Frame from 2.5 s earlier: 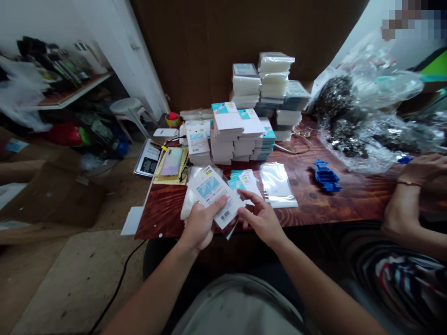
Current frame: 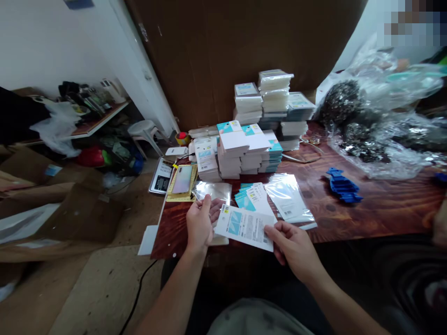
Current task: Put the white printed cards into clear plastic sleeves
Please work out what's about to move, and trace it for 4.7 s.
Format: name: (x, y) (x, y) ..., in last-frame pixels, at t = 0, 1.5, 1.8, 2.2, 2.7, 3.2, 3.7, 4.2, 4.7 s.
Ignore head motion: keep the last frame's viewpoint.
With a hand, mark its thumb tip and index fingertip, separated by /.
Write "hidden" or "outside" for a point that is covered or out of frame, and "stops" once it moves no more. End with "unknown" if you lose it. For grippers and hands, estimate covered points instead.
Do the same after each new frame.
white printed card: (246, 226) (286, 197) stops
clear plastic sleeve: (212, 205) (288, 199) stops
white printed card: (258, 200) (255, 212) (258, 212) (276, 210) (252, 222) (253, 221) (231, 212) (223, 208) (216, 208)
clear plastic sleeve: hidden (211, 207) (210, 206) (213, 206) (218, 208) (217, 207) (228, 209) (226, 208) (220, 207)
left hand: (211, 195)/(209, 202) (199, 206)/(199, 211) (200, 201)/(199, 204) (210, 195)/(208, 196) (220, 199)/(219, 205) (215, 202)/(214, 207) (235, 217)/(235, 212) (240, 225)/(238, 217) (234, 220)/(234, 216)
right hand: (267, 226)/(274, 239) (267, 238)/(254, 228) (274, 238)/(261, 235) (293, 217)/(297, 219) (270, 219)/(281, 233) (273, 218)/(282, 231) (254, 216)/(257, 226) (251, 214)/(249, 201) (248, 215)/(246, 213)

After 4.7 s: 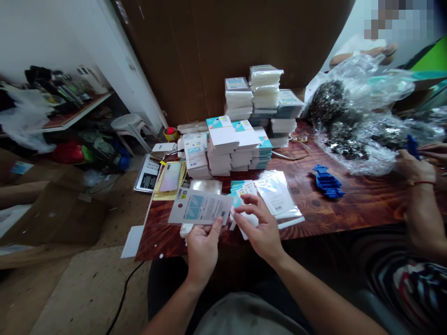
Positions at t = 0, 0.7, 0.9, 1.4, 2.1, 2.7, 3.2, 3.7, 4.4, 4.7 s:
white printed card: (203, 207) (206, 211) (205, 212) (207, 208) (278, 190) (271, 192) stops
clear plastic sleeve: (204, 208) (207, 211) (206, 212) (208, 208) (279, 195) (271, 196) stops
white printed card: (245, 190) (245, 190) (245, 190) (245, 190) (245, 190) (245, 190) (241, 214) (242, 212) (211, 218) (206, 213)
clear plastic sleeve: hidden hidden hidden hidden (205, 198) (201, 205) (202, 204) (200, 208) (205, 211) (210, 216)
left hand: (223, 218)/(223, 215) (228, 220)/(229, 223) (227, 220)/(228, 223) (211, 220)/(213, 216) (215, 206)/(207, 200) (194, 204)/(186, 205) (199, 200)/(191, 203) (197, 198)/(195, 200) (213, 212)/(213, 207) (224, 222)/(225, 217)
right hand: (237, 214)/(235, 211) (233, 215)/(235, 217) (230, 216)/(231, 221) (229, 213)/(230, 221) (285, 190)/(290, 185) (261, 197)/(264, 187) (256, 239)/(248, 237) (274, 227)/(268, 224) (235, 223)/(239, 229) (231, 225)/(235, 221)

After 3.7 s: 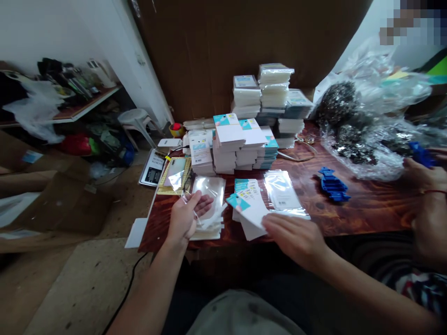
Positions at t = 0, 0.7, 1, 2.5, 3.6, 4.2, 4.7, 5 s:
white printed card: (250, 207) (218, 211) (213, 207) (281, 192) (281, 192) hidden hidden hidden
clear plastic sleeve: (205, 203) (210, 206) (214, 211) (283, 195) (283, 195) hidden hidden hidden
white printed card: (253, 226) (253, 226) (253, 226) (252, 211) (222, 195) (279, 187) (288, 189) (288, 189)
clear plastic sleeve: hidden (208, 184) (208, 184) (207, 190) (218, 191) (280, 192) (289, 192) (289, 192)
white printed card: hidden hidden hidden hidden (250, 191) (250, 191) (256, 197) (260, 202)
left hand: (201, 193)/(199, 195) (218, 207)/(217, 203) (228, 218)/(229, 214) (212, 184)/(210, 184) (222, 195)/(223, 190) (207, 194)/(195, 190) (197, 189)/(196, 192) (208, 187)/(205, 187)
right hand: (278, 226)/(272, 222) (239, 220)/(243, 226) (235, 221)/(239, 217) (266, 220)/(263, 220) (236, 208)/(243, 206) (282, 186)/(288, 184) unknown

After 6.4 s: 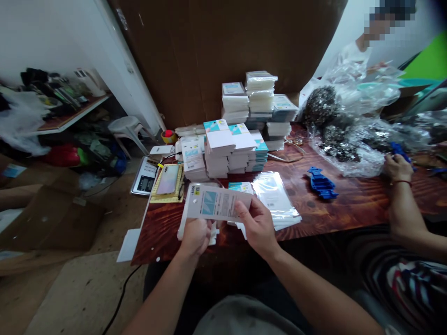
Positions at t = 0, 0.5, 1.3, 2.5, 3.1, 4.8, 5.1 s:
white printed card: (219, 204) (223, 193) (217, 188) (235, 204) (214, 206) (269, 194) (269, 194)
clear plastic sleeve: (199, 214) (199, 207) (203, 208) (195, 205) (210, 203) (269, 197) (269, 197)
white printed card: hidden hidden (209, 249) (247, 218) stops
left hand: (213, 205)/(209, 203) (211, 200)/(208, 198) (215, 205)/(223, 198) (207, 199)/(210, 195) (210, 200)/(211, 194) (201, 235)/(202, 218) (199, 230)/(199, 216)
right hand: (241, 206)/(235, 201) (244, 195)/(238, 191) (241, 233)/(237, 236) (253, 197)/(251, 203) (234, 214)/(230, 198) unknown

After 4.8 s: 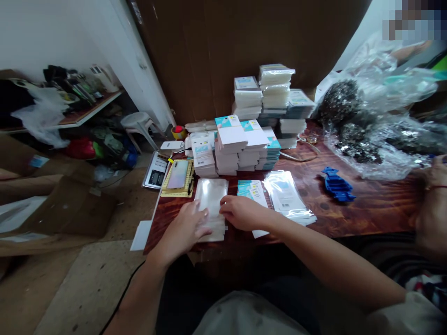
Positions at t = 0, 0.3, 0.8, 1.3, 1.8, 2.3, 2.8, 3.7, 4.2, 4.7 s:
white printed card: (254, 198) (254, 198) (254, 198) (254, 198) (254, 198) (254, 198) (253, 205) (246, 226) (249, 220) (260, 197)
bunch of clear plastic sleeves: (211, 208) (207, 209) (206, 203) (210, 204) (180, 188) (209, 205) (211, 209) stops
left hand: (210, 230)/(211, 213) (208, 225)/(208, 211) (224, 224)/(209, 212) (222, 222)/(210, 211) (175, 197)/(178, 200) (208, 207)/(200, 201) (207, 209)/(198, 207) (219, 195)/(215, 200) (219, 198)/(221, 202) (208, 201)/(204, 209)

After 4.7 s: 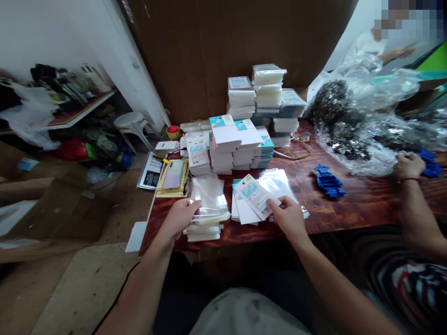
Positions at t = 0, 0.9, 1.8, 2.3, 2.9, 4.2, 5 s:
white printed card: (255, 196) (241, 194) (241, 194) (250, 198) (228, 181) (231, 203) (220, 195)
bunch of clear plastic sleeves: (207, 209) (204, 205) (198, 212) (206, 207) stops
left hand: (204, 201)/(200, 209) (206, 208)/(203, 208) (198, 196)/(196, 197) (197, 199)/(191, 204) (212, 189)/(211, 191) (213, 200)/(220, 198) (238, 218)/(236, 218)
right hand: (271, 200)/(277, 205) (217, 196)/(218, 189) (225, 201)/(226, 198) (256, 204)/(264, 202) (239, 184)/(239, 189) (241, 200)/(243, 200) (236, 208)/(241, 212)

